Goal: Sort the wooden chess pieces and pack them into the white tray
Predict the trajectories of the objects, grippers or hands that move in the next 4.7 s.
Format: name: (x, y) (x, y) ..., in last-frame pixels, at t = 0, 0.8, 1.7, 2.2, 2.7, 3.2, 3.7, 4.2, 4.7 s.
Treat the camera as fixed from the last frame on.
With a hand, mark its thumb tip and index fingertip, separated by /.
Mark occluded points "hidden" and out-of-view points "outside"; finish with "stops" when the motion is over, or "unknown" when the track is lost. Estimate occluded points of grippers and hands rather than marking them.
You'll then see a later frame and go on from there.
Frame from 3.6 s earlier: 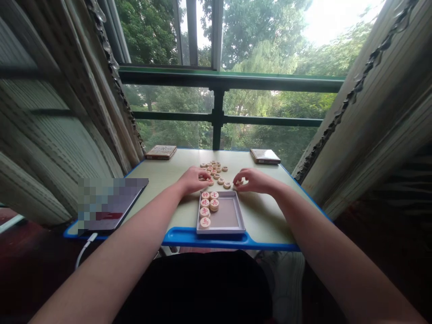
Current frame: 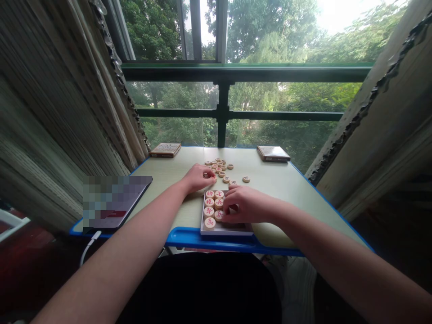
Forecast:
round wooden chess piece with red character: (213, 180) (225, 175) (228, 188) (237, 202) (235, 207) (221, 215) stops
left hand: (216, 180)/(215, 179) (229, 181)/(229, 172) (211, 176)/(221, 171) (204, 171)/(208, 172) (203, 174)/(207, 175) (204, 173)/(208, 175) (203, 174)/(208, 178) (203, 172)/(208, 174) (211, 174)/(216, 166)
right hand: (222, 219)/(231, 218) (228, 182)/(225, 177) (226, 190)/(225, 188) (237, 208)/(235, 207) (240, 213)/(235, 210) (225, 221)/(223, 217) (221, 219)/(220, 214) (220, 219)/(220, 216) (230, 181)/(226, 181)

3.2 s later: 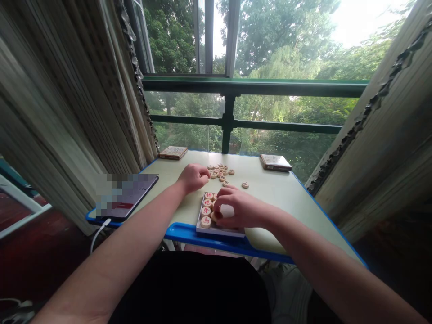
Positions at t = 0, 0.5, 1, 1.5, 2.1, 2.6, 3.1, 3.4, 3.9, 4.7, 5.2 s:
round wooden chess piece with red character: hidden hidden hidden hidden hidden (220, 179) (223, 177) (224, 175) (225, 178) (229, 218) (228, 223)
left hand: (205, 175)/(209, 178) (204, 176)/(209, 181) (204, 174)/(209, 177) (212, 177)/(218, 170) (219, 177)/(220, 177) (219, 181)/(220, 179) (225, 179)/(227, 176) (224, 180)/(227, 178) (225, 180)/(227, 180) (207, 197)/(208, 189) (207, 231)/(211, 192)
right hand: (219, 220)/(218, 216) (216, 218)/(216, 214) (215, 218)/(216, 215) (228, 184)/(225, 184) (231, 178)/(230, 181) (228, 183)/(223, 182) (225, 182)/(223, 179) (228, 179)/(226, 178) (226, 182)/(226, 176) (233, 221)/(230, 215) (236, 221)/(229, 218)

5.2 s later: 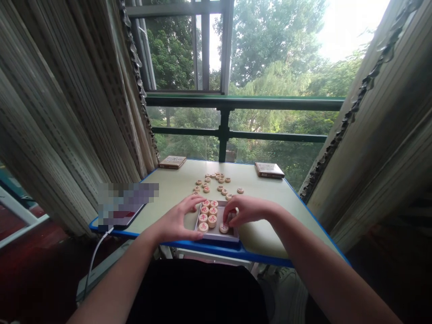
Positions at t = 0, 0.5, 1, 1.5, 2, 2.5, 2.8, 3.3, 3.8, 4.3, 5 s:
round wooden chess piece with red character: (223, 229) (219, 230) (213, 231) stops
left hand: (203, 236)/(208, 199) (202, 225)/(206, 198) (204, 225)/(207, 199) (203, 223)/(207, 200) (203, 223)/(208, 200) (203, 223)/(209, 200) (202, 223)/(208, 200) (201, 219)/(207, 200) (201, 189)/(206, 186) (210, 189)/(211, 182) (211, 188)/(212, 184)
right hand: (231, 226)/(224, 224) (223, 231)/(220, 226) (219, 232)/(218, 231) (217, 231)/(215, 229) (215, 232)/(212, 233) (214, 231)/(213, 231) (214, 229)/(214, 229) (222, 192)/(223, 194) (227, 189)/(227, 190) stops

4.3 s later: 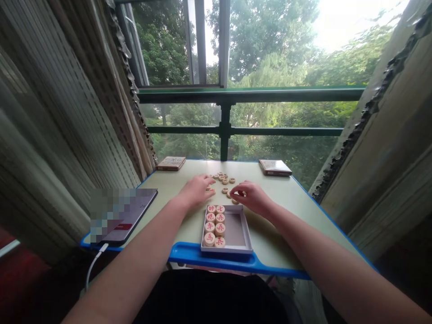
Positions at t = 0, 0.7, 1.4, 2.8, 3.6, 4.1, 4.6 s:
round wooden chess piece with red character: hidden (213, 189) (225, 185) (219, 242) (220, 238) stops
left hand: (215, 192)/(215, 185) (216, 192)/(216, 187) (228, 192)/(227, 176) (210, 237)/(213, 205) (206, 235)/(214, 210) (205, 230)/(213, 209) (205, 228)/(212, 208)
right hand: (232, 194)/(230, 196) (232, 193)/(230, 195) (229, 193)/(223, 188) (223, 254)/(215, 249) (223, 248)/(218, 250) (229, 238)/(227, 241) (236, 224)/(234, 220)

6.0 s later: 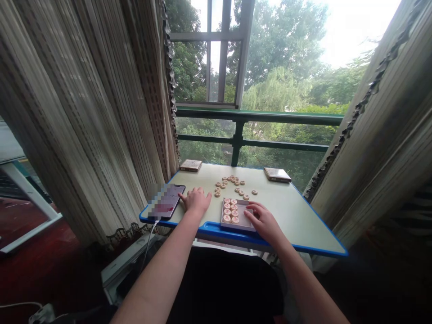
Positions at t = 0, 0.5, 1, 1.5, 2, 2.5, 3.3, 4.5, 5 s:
left hand: (210, 192)/(204, 195) (212, 191)/(207, 196) (212, 196)/(211, 197) (230, 177)/(226, 173) (229, 180)/(232, 180) (225, 183)/(231, 179) (232, 185)/(234, 186) (237, 183)/(240, 178) (237, 180)/(239, 179)
right hand: (245, 210)/(244, 210) (246, 211)/(244, 210) (247, 211)/(245, 210) (243, 188)/(242, 181) (243, 190)/(240, 185) (241, 191)/(237, 188) (240, 191)/(237, 192) (238, 190)/(237, 180) (238, 191)/(235, 188)

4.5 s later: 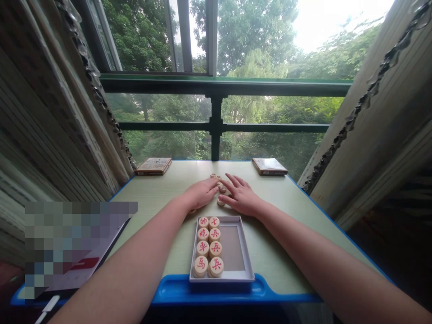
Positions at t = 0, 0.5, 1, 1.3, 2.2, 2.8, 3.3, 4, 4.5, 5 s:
left hand: (218, 186)/(221, 177) (217, 181)/(221, 179) (198, 184)/(205, 180) (201, 192)/(208, 186) (213, 194)/(211, 191) (206, 200)/(207, 188) (197, 216)/(185, 211) (212, 184)/(197, 195) (215, 195)/(202, 195) (215, 188)/(207, 194)
right hand: (220, 197)/(218, 181) (220, 199)/(215, 194) (228, 205)/(221, 197) (232, 209)/(228, 204) (234, 196)/(229, 194) (239, 200)/(230, 196) (238, 201)/(234, 196) (237, 200)/(228, 194) (232, 201)/(225, 200) (232, 198)/(225, 196)

